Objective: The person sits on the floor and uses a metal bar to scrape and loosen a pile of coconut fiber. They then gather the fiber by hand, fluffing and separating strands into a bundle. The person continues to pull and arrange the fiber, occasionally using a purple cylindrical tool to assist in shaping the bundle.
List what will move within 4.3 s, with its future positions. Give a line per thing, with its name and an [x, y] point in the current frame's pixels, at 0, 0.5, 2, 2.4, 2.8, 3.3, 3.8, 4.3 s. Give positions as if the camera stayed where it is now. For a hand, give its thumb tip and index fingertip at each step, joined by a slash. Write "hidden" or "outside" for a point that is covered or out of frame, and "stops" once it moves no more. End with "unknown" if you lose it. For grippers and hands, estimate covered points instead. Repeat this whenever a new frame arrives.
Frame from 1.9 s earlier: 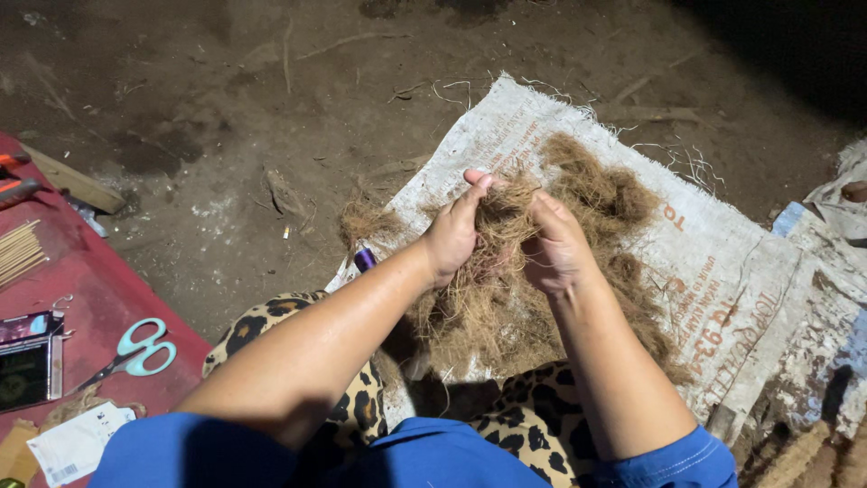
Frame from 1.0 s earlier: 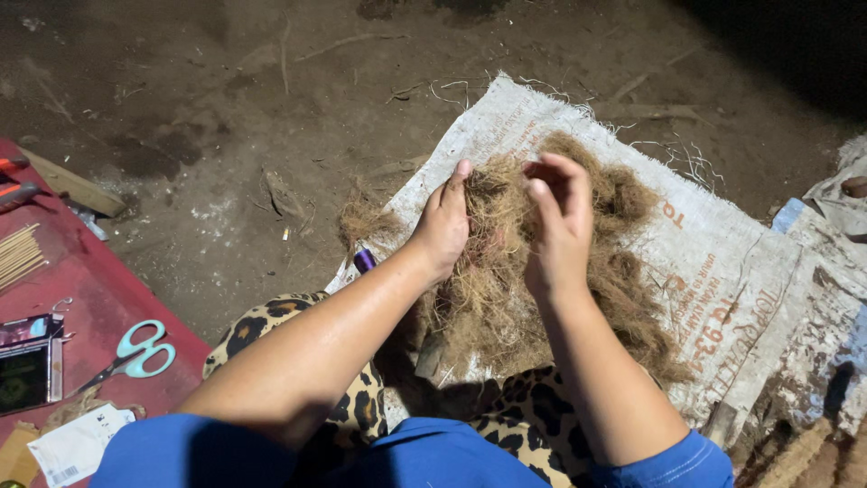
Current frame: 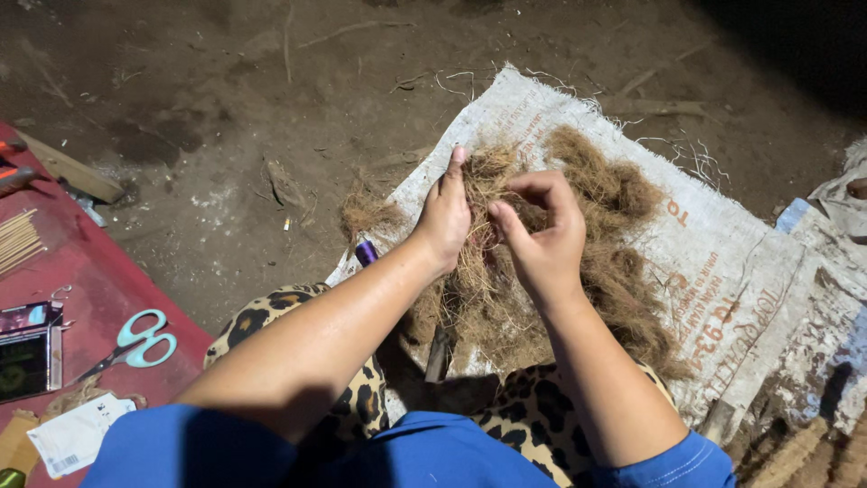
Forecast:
stick wrapped in coconut fiber: [477, 244] [475, 244] [498, 226] [492, 240] [500, 233] [493, 243] [494, 233] [488, 233]
left hand: [453, 151]/[477, 156] [453, 161]/[483, 150] [504, 171]/[485, 156] [500, 160]/[474, 116] [514, 178]/[494, 130] [497, 171]/[523, 163] [481, 160]/[508, 160] [477, 159]/[511, 159]
right hand: [492, 206]/[512, 189] [485, 207]/[500, 169] [513, 198]/[512, 171] [514, 195]/[510, 171] [508, 196]/[530, 171] [516, 198]/[520, 176] [518, 194]/[533, 188] [509, 195]/[513, 177]

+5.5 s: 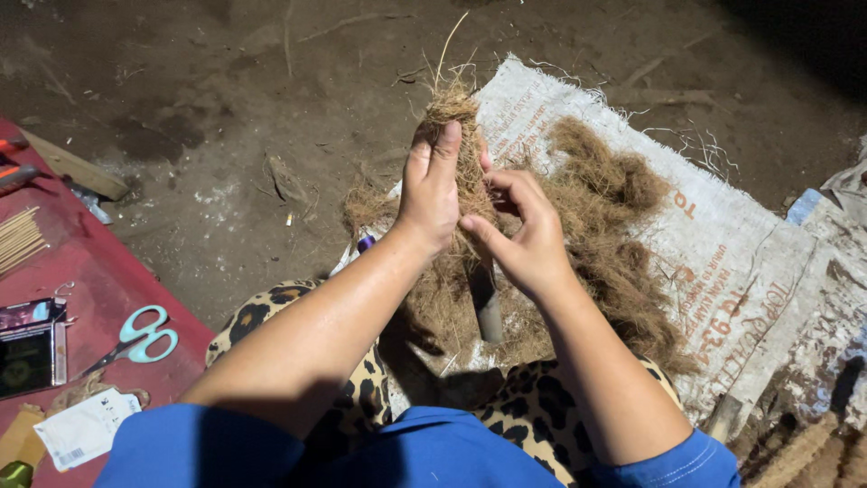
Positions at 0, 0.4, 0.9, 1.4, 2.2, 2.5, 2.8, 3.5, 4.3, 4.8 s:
stick wrapped in coconut fiber: [470, 203] [457, 179] [418, 185] [411, 161] [434, 184] [462, 193] [510, 224] [479, 221] [456, 228] [443, 227]
loose clump of coconut fiber: hidden hidden [502, 300] [480, 304] [512, 264] [561, 221] [602, 187] [672, 173] [694, 187] outside
left hand: [449, 125]/[471, 137] [432, 108]/[456, 127] [390, 125]/[415, 135] [387, 122]/[409, 132] [418, 120]/[433, 106] [462, 123]/[478, 104] [538, 155]/[538, 129] [507, 148]/[491, 122] [486, 157]/[504, 142] [468, 145]/[484, 144]
right hand: [467, 226]/[487, 186] [478, 212]/[488, 172] [487, 312]/[487, 300] [471, 331]/[467, 304] [533, 261]/[541, 258] [594, 223]/[606, 222] [653, 176]/[653, 181] [719, 151]/[709, 151] [726, 189]/[741, 165] outside

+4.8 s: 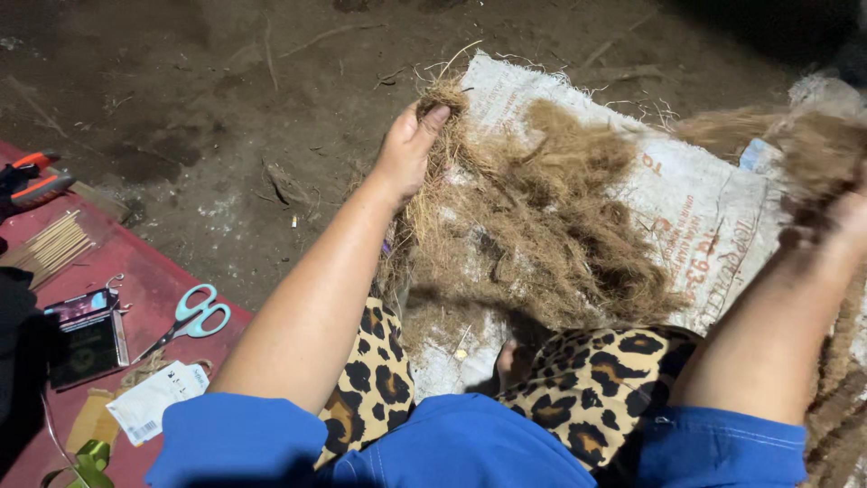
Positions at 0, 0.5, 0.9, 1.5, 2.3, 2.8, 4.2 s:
stick wrapped in coconut fiber: [431, 190] [434, 182] [457, 186] [457, 205] [452, 209] [455, 190] [450, 172]
loose clump of coconut fiber: [799, 149] [717, 139] [649, 130] [540, 119] [533, 138] [514, 140] hidden
left hand: [445, 108]/[457, 111] [453, 109]/[455, 100] [466, 106]/[482, 99] [479, 129]/[482, 116] [476, 123]/[490, 127] [450, 106]/[454, 109] [411, 87]/[435, 88]
right hand: [836, 147]/[839, 120] [844, 159]/[850, 134] [669, 134]/[674, 130] [538, 135]/[536, 114] [527, 133]/[525, 125] [522, 142]/[516, 118] [483, 184]/[475, 154]

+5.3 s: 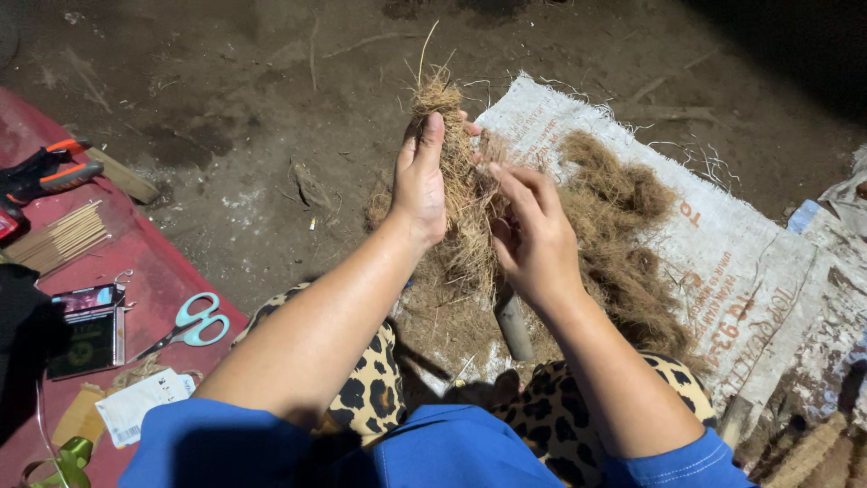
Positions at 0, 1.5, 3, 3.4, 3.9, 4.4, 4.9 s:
stick wrapped in coconut fiber: [469, 210] [469, 203] [465, 198] [461, 194] [455, 191] [490, 214] [485, 212]
left hand: [433, 116]/[458, 120] [440, 117]/[473, 121] [452, 128]/[481, 139] [454, 132]/[473, 134] [447, 125]/[457, 118] [482, 156]/[486, 140] [471, 150]/[494, 143]
right hand: [503, 229]/[497, 175] [451, 251]/[463, 198] [563, 187]/[563, 173] [633, 165]/[640, 148] [679, 189]/[684, 171] [530, 192]/[531, 167] [482, 204]/[506, 165]

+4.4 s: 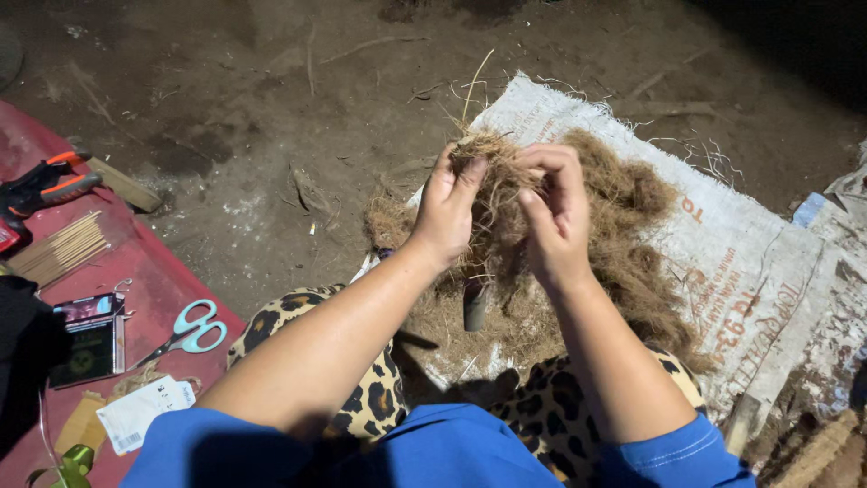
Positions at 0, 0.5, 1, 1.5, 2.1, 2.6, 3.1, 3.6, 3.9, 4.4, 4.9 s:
stick wrapped in coconut fiber: [485, 217] [479, 215] [476, 212] [481, 217] [478, 212] [465, 204] [460, 194] [477, 202] [472, 217] [463, 221] [485, 237]
left hand: [475, 159]/[480, 143] [465, 153]/[488, 146] [453, 148]/[467, 137] [466, 151]/[494, 137] [486, 164]/[500, 156] [452, 140]/[479, 134] [444, 126]/[466, 121] [470, 151]/[496, 138] [461, 148]/[489, 139] [421, 149]/[463, 136] [461, 154]/[501, 152]
right hand: [523, 194]/[523, 169] [477, 207]/[499, 168] [504, 204]/[499, 171] [486, 208]/[512, 166] [493, 209]/[495, 165] [481, 195]/[492, 177] [473, 213]/[491, 214] [471, 222]/[502, 176] [494, 226]/[505, 219] [549, 264]/[555, 258] [507, 273]/[534, 245]

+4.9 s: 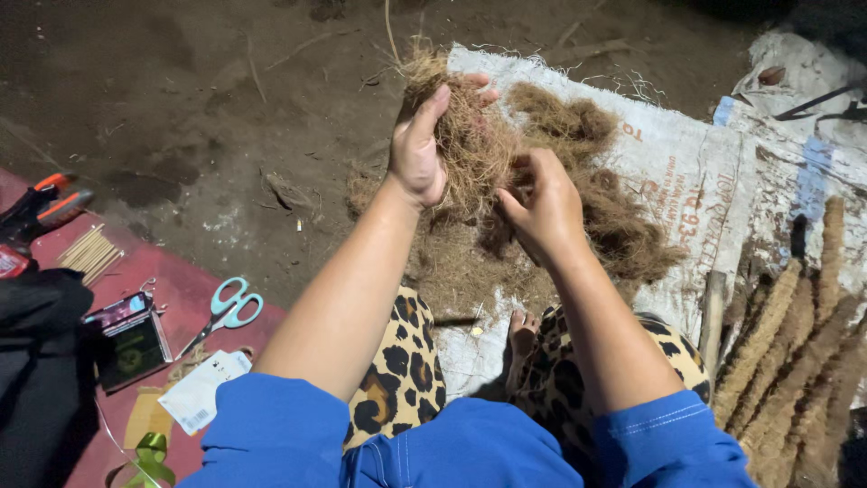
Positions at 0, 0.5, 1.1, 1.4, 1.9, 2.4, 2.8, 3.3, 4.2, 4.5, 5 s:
stick wrapped in coconut fiber: [474, 163] [468, 172] [445, 154] [429, 145] [430, 149] [433, 152] [436, 157] [438, 158] [438, 170] [419, 145] [407, 138]
left hand: [440, 90]/[472, 84] [428, 91]/[477, 88] [415, 80]/[455, 89] [405, 82]/[439, 74] [420, 91]/[439, 81] [428, 93]/[449, 81] [432, 100]/[442, 75] [443, 104]/[447, 77] [456, 105]/[463, 106] [399, 81]/[417, 99] [364, 70]/[385, 87]
right hand: [499, 193]/[516, 161] [488, 204]/[492, 171] [566, 170]/[561, 138] [533, 129]/[536, 112] [449, 111]/[454, 104] [453, 130]/[446, 89] [431, 134]/[443, 105] [434, 136]/[433, 113] [444, 129]/[455, 98] [432, 146]/[453, 126] [437, 169]/[446, 157]

